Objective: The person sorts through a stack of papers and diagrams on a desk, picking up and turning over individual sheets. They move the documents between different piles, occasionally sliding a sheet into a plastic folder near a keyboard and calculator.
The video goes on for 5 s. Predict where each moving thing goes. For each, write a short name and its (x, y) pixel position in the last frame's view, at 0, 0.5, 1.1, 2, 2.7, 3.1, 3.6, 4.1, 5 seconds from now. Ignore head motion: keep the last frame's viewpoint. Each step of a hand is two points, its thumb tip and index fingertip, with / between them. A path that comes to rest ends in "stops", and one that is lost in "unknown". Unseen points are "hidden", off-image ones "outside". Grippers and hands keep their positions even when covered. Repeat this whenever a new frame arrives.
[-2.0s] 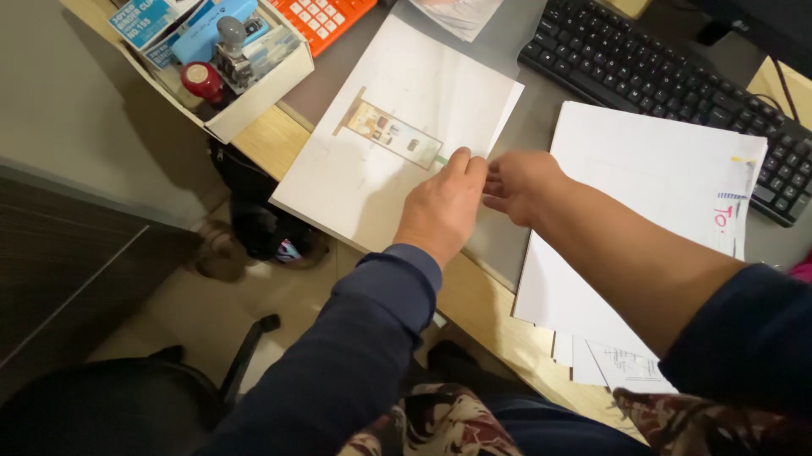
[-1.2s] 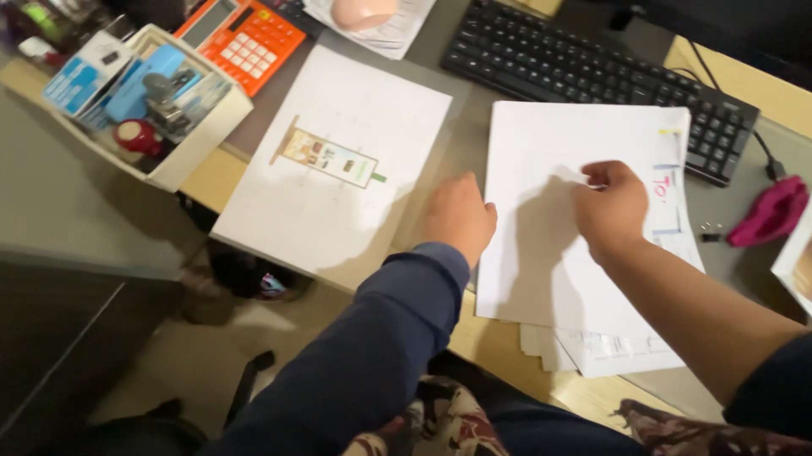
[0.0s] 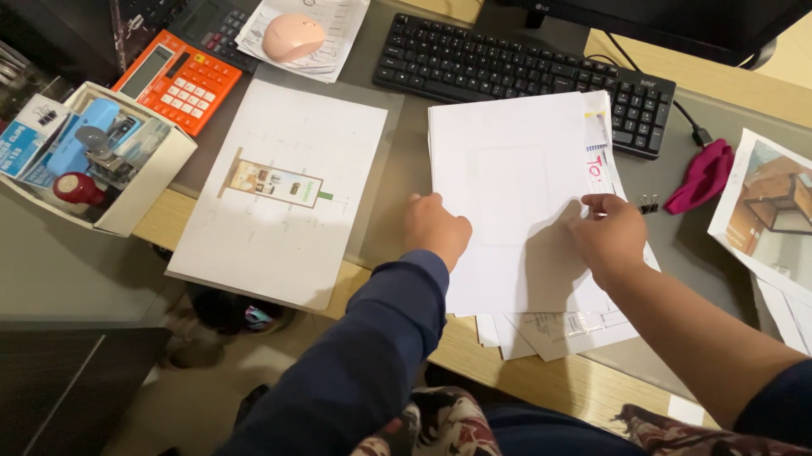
clear plastic folder: (282, 193) (282, 193) (282, 193) (282, 193) (282, 193) (282, 193) (258, 189) (261, 187) (239, 195)
sheet with green-banded rectangle diagram: (514, 205) (508, 205) (509, 186) (510, 192) (380, 181) (379, 168) (467, 150) (492, 146) (307, 157)
sheet with colour 3D shelf picture: hidden hidden hidden (549, 188) (494, 193) stops
left hand: (454, 221)/(438, 207) (451, 223)/(440, 216) (561, 159)/(532, 187) (527, 179)/(535, 183) (302, 170)/(301, 157) (299, 187)/(300, 176) (351, 243)/(314, 206) (339, 224)/(330, 231) (312, 214)/(309, 212)
right hand: (572, 221)/(583, 203) (575, 227)/(585, 202) (553, 180)/(548, 178) (545, 191)/(542, 185) (568, 191)/(586, 162) (459, 183)/(464, 195) (528, 187)/(535, 182) (546, 188)/(550, 184) (372, 175)/(374, 165)

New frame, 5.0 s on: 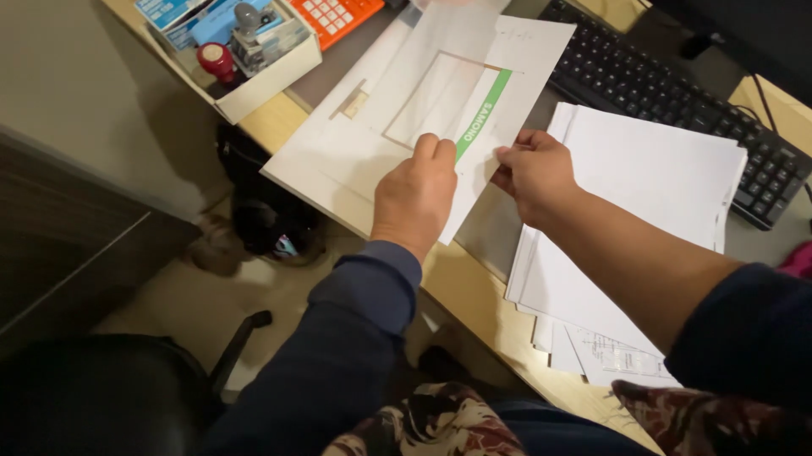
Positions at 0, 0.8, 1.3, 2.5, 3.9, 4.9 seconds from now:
clear plastic folder: (387, 127) (379, 128) (379, 125) (398, 140) stops
sheet with green-banded rectangle diagram: (450, 111) (395, 125) (394, 122) (401, 136) stops
sheet with colour 3D shelf picture: (634, 215) (634, 215) (634, 215) (640, 232) (643, 238) (615, 215)
left hand: (445, 169)/(444, 166) (449, 172)/(447, 163) (452, 173)/(446, 168) (552, 241)/(542, 229) (575, 252)/(554, 234) (612, 199)/(604, 205)
right hand: (501, 150)/(504, 141) (450, 158)/(456, 153) (449, 159)/(455, 153) (666, 248)/(689, 234) (665, 265)/(717, 253) (612, 224)/(641, 224)

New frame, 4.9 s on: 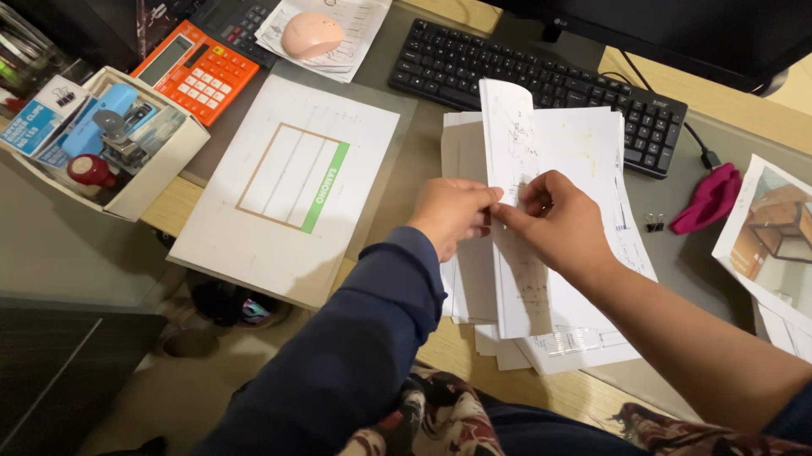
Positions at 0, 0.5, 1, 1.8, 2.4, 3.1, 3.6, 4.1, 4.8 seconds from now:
clear plastic folder: (288, 187) (288, 187) (288, 187) (271, 180) (247, 175) (220, 172) (197, 168) (188, 175) (194, 175)
sheet with colour 3D shelf picture: (488, 209) (476, 203) (424, 159) (484, 178) (424, 128) (285, 162) (269, 162) (262, 169) (266, 174)
sheet with small pencil grid sketch: hidden (568, 210) (520, 196) stops
left hand: (497, 191)/(495, 196) (416, 176)/(413, 161) (336, 130)/(340, 124) (341, 206)/(337, 214) (332, 185)/(326, 189) (336, 183)/(329, 182) (337, 183)/(329, 184) (339, 187)/(332, 183) (354, 201)/(349, 193)
right hand: (499, 215)/(528, 207) (580, 200)/(602, 154) (493, 158)/(479, 170) (541, 191)/(538, 188) (479, 153)/(482, 137) (364, 192)/(379, 191) (356, 187)/(371, 189) (345, 193)/(353, 193) (364, 192)/(374, 194)

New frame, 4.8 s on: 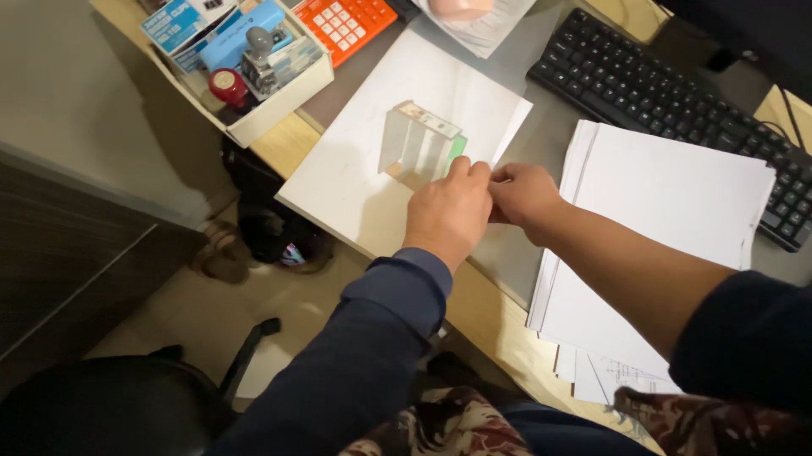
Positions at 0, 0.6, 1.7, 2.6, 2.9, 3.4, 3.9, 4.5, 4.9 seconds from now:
clear plastic folder: (400, 137) (496, 165) stops
sheet with small pencil grid sketch: (662, 231) (662, 231) (660, 254) (694, 251) (632, 227) (585, 156) (617, 135) (634, 152) (597, 167)
sheet with spiral and shelf sketches: hidden hidden hidden hidden (659, 228) (636, 181) (619, 211) (713, 230) (647, 252)
left hand: (479, 192)/(477, 184) (552, 230)/(550, 221) (584, 250)/(572, 242) (654, 223)/(594, 236) (640, 192)/(628, 200) (595, 122)/(586, 135) (610, 112)/(594, 127) (690, 138)/(662, 167) (608, 131)/(581, 150)
right hand: (481, 184)/(486, 188) (650, 237)/(655, 229) (669, 283)/(715, 276) (710, 233)/(735, 222) (626, 228)/(628, 231) (689, 188)/(607, 214) (649, 183)/(658, 176) (689, 164)/(663, 142) (719, 251)/(730, 240)

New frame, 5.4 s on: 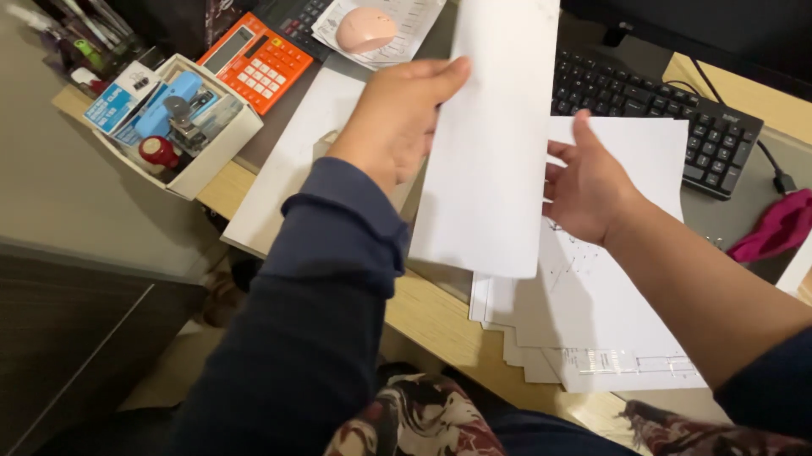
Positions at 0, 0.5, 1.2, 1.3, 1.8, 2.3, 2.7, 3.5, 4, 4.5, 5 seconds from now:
clear plastic folder: (302, 155) (302, 155) (286, 171) (276, 171) (241, 172) (241, 169) (249, 163) (275, 161) (327, 171) stops
sheet with small pencil grid sketch: (488, 139) (487, 173) (544, 112) (535, 105) (391, 133) (301, 158) (298, 159) (300, 158) (327, 170) stops
sheet with spiral and shelf sketches: (596, 241) (596, 241) (596, 241) (596, 241) (596, 241) (596, 241) (596, 241) (596, 241) (596, 241) (587, 223) (587, 225)
left hand: (467, 65)/(473, 69) (407, 154)/(383, 169) (377, 186)/(372, 193) (376, 182)/(370, 186) (365, 170)/(365, 164) (372, 171)/(370, 162) (375, 170)/(374, 163) (381, 175)/(384, 166) (443, 209)/(433, 199) (519, 241)/(502, 230) (513, 246)/(501, 242)
right hand: (576, 120)/(532, 147) (559, 177)/(570, 177) (597, 144)/(602, 142) (589, 138)/(596, 136) (461, 141)/(470, 139) (379, 167)/(396, 158) (380, 168)/(400, 160) (385, 175)/(398, 161) (506, 171)/(510, 170) (616, 232)/(666, 224) (615, 235)/(671, 226)

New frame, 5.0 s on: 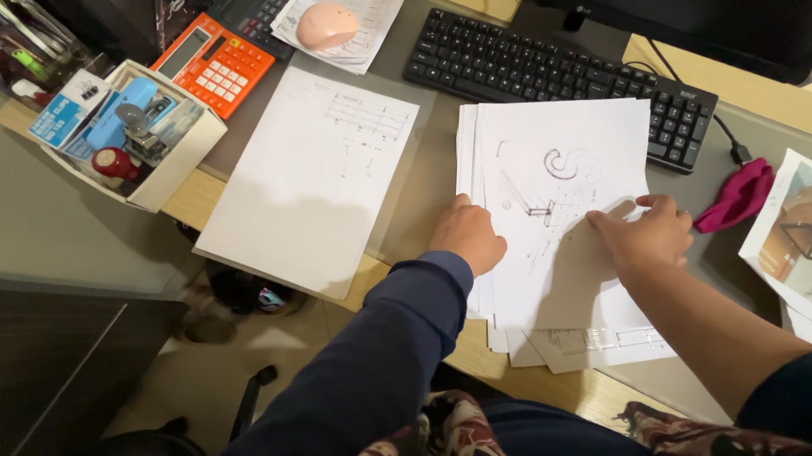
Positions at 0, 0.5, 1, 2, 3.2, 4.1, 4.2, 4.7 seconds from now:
clear plastic folder: (311, 181) (311, 181) (311, 181) (311, 181) (288, 172) (274, 178) (266, 181) (252, 184)
sheet with spiral and shelf sketches: (565, 213) (564, 212) (566, 211) (398, 219) (466, 130) (473, 118) (435, 129) (287, 172)
left hand: (494, 240)/(482, 237) (490, 241)/(482, 228) (491, 241)/(483, 219) (342, 178)/(342, 163) (370, 187)/(358, 190) (355, 199)/(349, 204) (354, 190)/(348, 188) (354, 187)/(351, 182)
right hand: (592, 220)/(645, 206) (621, 230)/(665, 218) (631, 241)/(654, 230) (480, 188)/(485, 177) (538, 142)/(529, 138) (533, 149)/(532, 133) (496, 153)/(493, 135) (381, 181)/(391, 181)

